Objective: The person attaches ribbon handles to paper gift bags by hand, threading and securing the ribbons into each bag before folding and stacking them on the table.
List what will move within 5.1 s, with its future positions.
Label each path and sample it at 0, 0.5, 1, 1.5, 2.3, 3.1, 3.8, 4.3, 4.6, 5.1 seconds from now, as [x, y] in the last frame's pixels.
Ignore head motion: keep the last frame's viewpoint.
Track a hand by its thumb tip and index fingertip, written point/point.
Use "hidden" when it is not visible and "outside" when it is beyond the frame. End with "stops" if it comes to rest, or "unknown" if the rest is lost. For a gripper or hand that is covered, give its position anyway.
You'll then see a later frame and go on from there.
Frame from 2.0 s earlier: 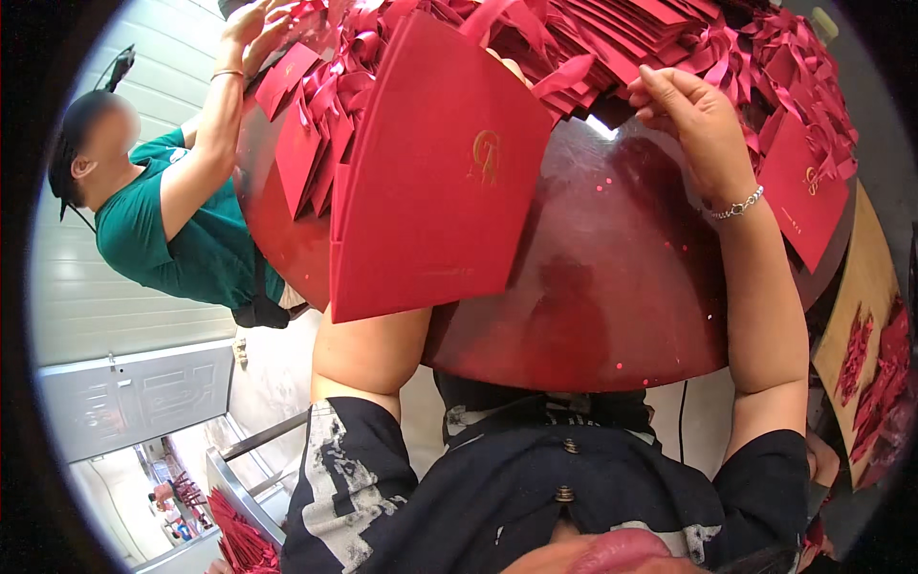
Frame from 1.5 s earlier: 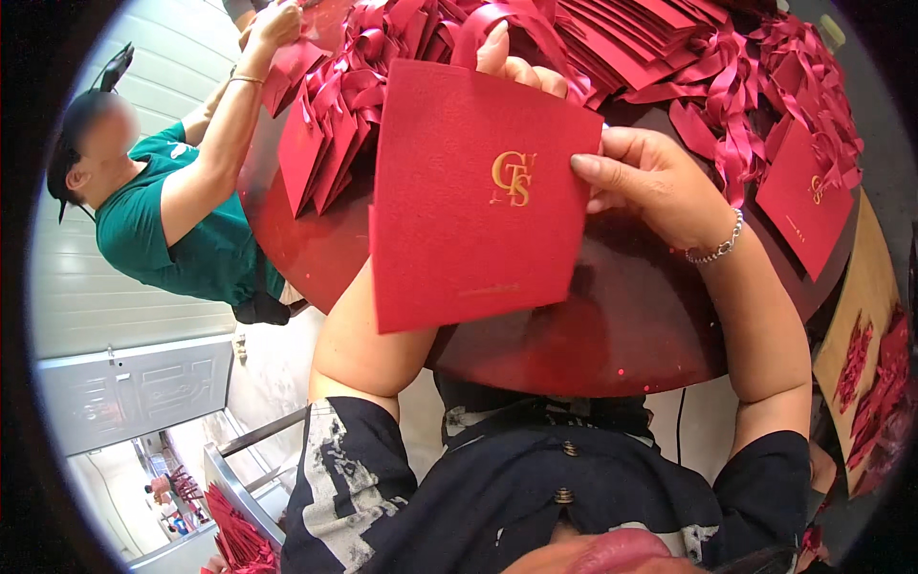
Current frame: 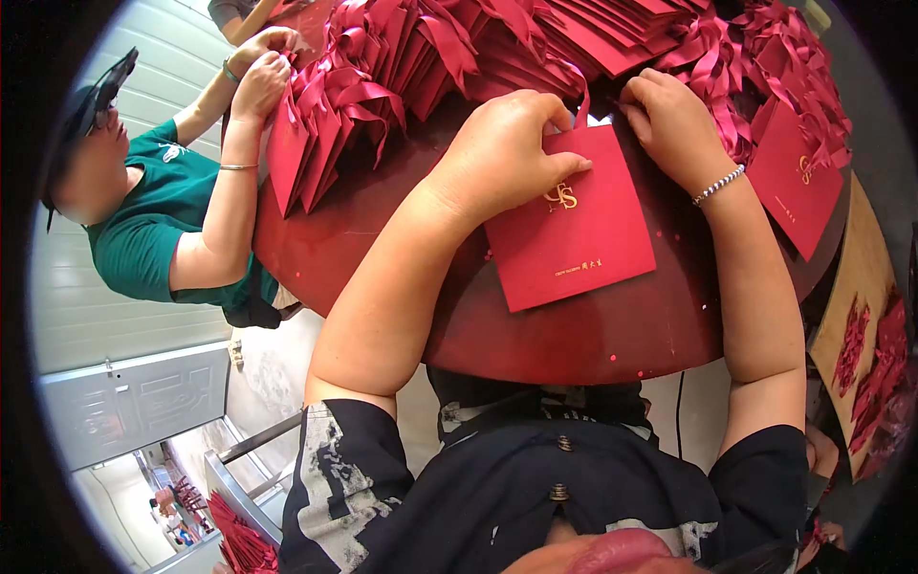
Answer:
red paper gift bag with gold logo: [569, 222] [568, 229] [574, 242] [576, 220] [579, 229] [584, 202] [602, 213] [607, 219] [610, 220] [600, 223]
pink satin ribbon handle: [686, 83] [653, 103] [650, 107] hidden hidden hidden hidden hidden hidden [573, 164]
left hand: [582, 163]/[558, 123] [563, 158]/[556, 121] [563, 164]/[570, 121] [558, 161]/[548, 132] [566, 183]/[547, 148] [539, 155]/[530, 118] [525, 176]/[530, 154] [540, 162]/[550, 154] [544, 155]/[553, 156] [536, 145]/[545, 150]
right hand: [629, 102]/[630, 96] [579, 144]/[580, 133] [587, 159]/[584, 149] [598, 139]/[599, 131] [597, 144]/[600, 136] [596, 132]/[603, 125] [607, 128]/[615, 124] [612, 128]/[619, 127] [616, 125]/[614, 123] [593, 156]/[586, 151]

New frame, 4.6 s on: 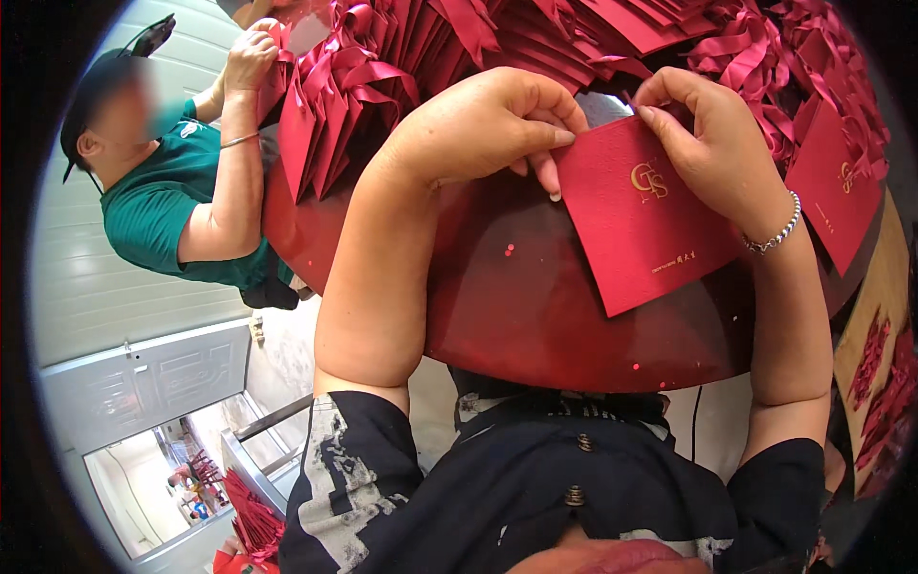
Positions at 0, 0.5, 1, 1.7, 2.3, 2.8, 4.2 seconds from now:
red paper gift bag with gold logo: [645, 215] [634, 218] [632, 229] [634, 237] [626, 244] [625, 230] [634, 276]
pink satin ribbon handle: hidden [607, 151] [593, 151] [634, 86] [655, 89] [654, 84] [662, 215]
left hand: [576, 140]/[584, 141] [566, 128]/[576, 134] [572, 132]/[578, 137] [590, 148]/[585, 145] [591, 148]/[585, 146] [581, 137]/[581, 133] [609, 193]/[615, 168]
right hand: [654, 110]/[652, 107] [629, 143]/[622, 138] [609, 145]/[610, 142] [618, 146]/[619, 140] [619, 152]/[620, 151] [617, 156]/[611, 140] [636, 188]/[641, 175]

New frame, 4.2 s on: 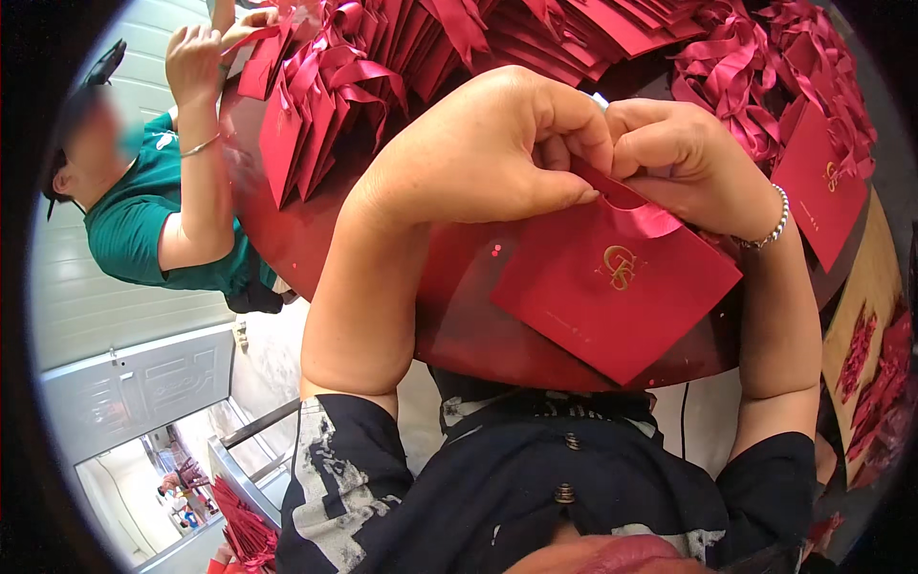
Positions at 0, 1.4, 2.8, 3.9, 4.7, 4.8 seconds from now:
red paper gift bag with gold logo: [614, 280] [579, 209] [578, 209] [575, 229] [583, 237] [582, 241]
pink satin ribbon handle: [643, 220] [620, 107] [679, 189] [654, 167] [630, 192] [629, 202]
left hand: [589, 198]/[595, 173] [527, 139]/[510, 127] [569, 135]/[606, 80] [594, 216]/[574, 179] [579, 165]/[570, 132] [574, 172]/[561, 141]
right hand: [616, 193]/[621, 180] [662, 105]/[675, 108] [756, 174]/[707, 102] [691, 88]/[665, 63] [634, 143]/[628, 131] [629, 147]/[625, 135]

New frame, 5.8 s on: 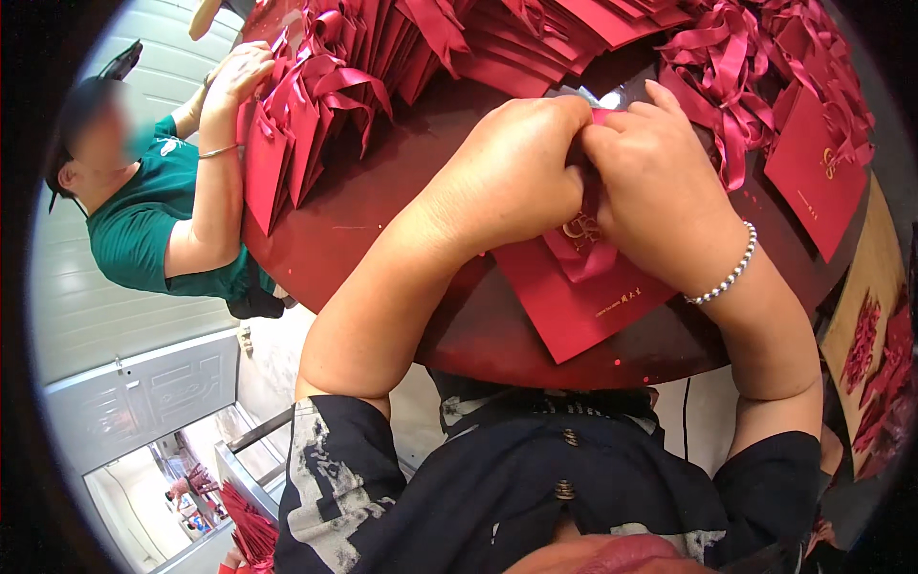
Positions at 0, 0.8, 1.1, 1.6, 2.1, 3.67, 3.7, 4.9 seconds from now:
red paper gift bag with gold logo: [581, 273] [576, 245] [570, 243] [554, 245] [553, 259] [531, 261] [531, 261] [566, 227]
pink satin ribbon handle: [591, 263] [624, 226] [618, 233] [610, 235] [611, 248] [574, 223] [574, 223] [545, 166]
left hand: [575, 166]/[574, 139] [573, 155]/[573, 130] [572, 155]/[575, 130] [567, 161]/[574, 134] [586, 179]/[577, 155] [554, 182]/[568, 174] [554, 182]/[568, 173] [562, 123]/[566, 111]
right hand: [612, 160]/[596, 154] [616, 140]/[619, 122] [610, 149]/[608, 126] [607, 161]/[609, 139] [608, 142]/[598, 155] [627, 188]/[589, 154] [621, 191]/[581, 159] [596, 164]/[587, 142]

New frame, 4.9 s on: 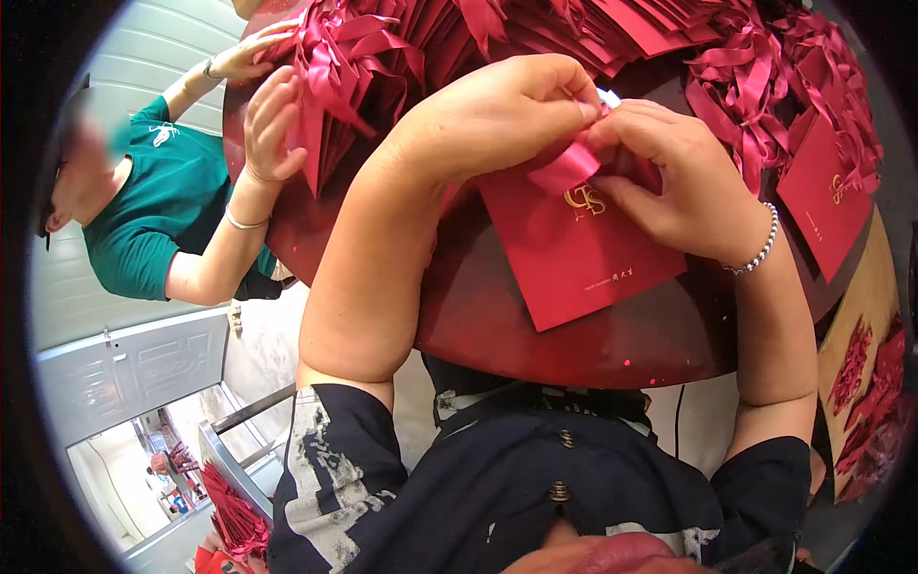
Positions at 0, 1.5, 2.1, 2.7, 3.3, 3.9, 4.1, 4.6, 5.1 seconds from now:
red paper gift bag with gold logo: [581, 232] [549, 267] [566, 251] [574, 260] [685, 314] [604, 315] [602, 310] [571, 279] [572, 245]
pink satin ribbon handle: [565, 169] [600, 220] [585, 194] [636, 183] [716, 280] [678, 262] [672, 240] [634, 209] [595, 150]
left hand: [586, 128]/[590, 116] [598, 175]/[603, 170] [620, 129]/[601, 154] [652, 145]/[616, 160] [664, 388]/[628, 307] [684, 233]/[641, 223] [690, 192]/[639, 202] [668, 109]/[610, 167] [619, 37]/[613, 120]
right hand: [617, 173]/[611, 150] [639, 159]/[642, 150] [662, 146]/[664, 145] [666, 126]/[667, 123] [665, 114]/[635, 77] [628, 88]/[626, 111] [631, 86]/[633, 107] [630, 143]/[648, 185] [644, 97]/[686, 124]

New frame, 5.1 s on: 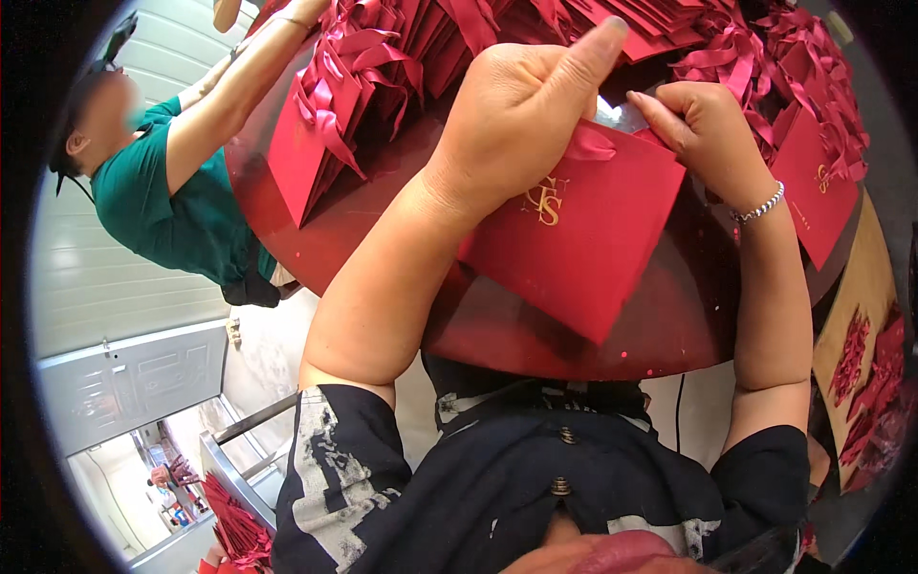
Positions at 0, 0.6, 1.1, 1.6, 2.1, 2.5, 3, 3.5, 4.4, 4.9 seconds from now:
red paper gift bag with gold logo: [574, 230] [539, 222] [551, 252] [562, 245] [577, 240] [583, 256] [605, 298] [602, 304] [407, 144] [432, 136]
pink satin ribbon handle: [591, 146] [568, 150] [589, 101] [605, 97] hidden hidden hidden hidden [481, 50] [528, 57]
left hand: [610, 42]/[606, 117] [567, 35]/[580, 116] [616, 171]/[584, 160] [629, 148]/[582, 148] [646, 158]/[608, 143] [661, 163]/[632, 159] [677, 246]/[620, 222] [685, 245]/[626, 225] [441, 31]/[473, 30] [489, 48]/[519, 52]
right hand: [635, 98]/[674, 121] [624, 105]/[628, 106] [607, 141]/[593, 130] [613, 108]/[612, 116] [613, 131]/[603, 142] [616, 129]/[635, 129] [618, 169]/[579, 97] [620, 167]/[609, 154] [664, 58]/[640, 55] [610, 114]/[591, 116]

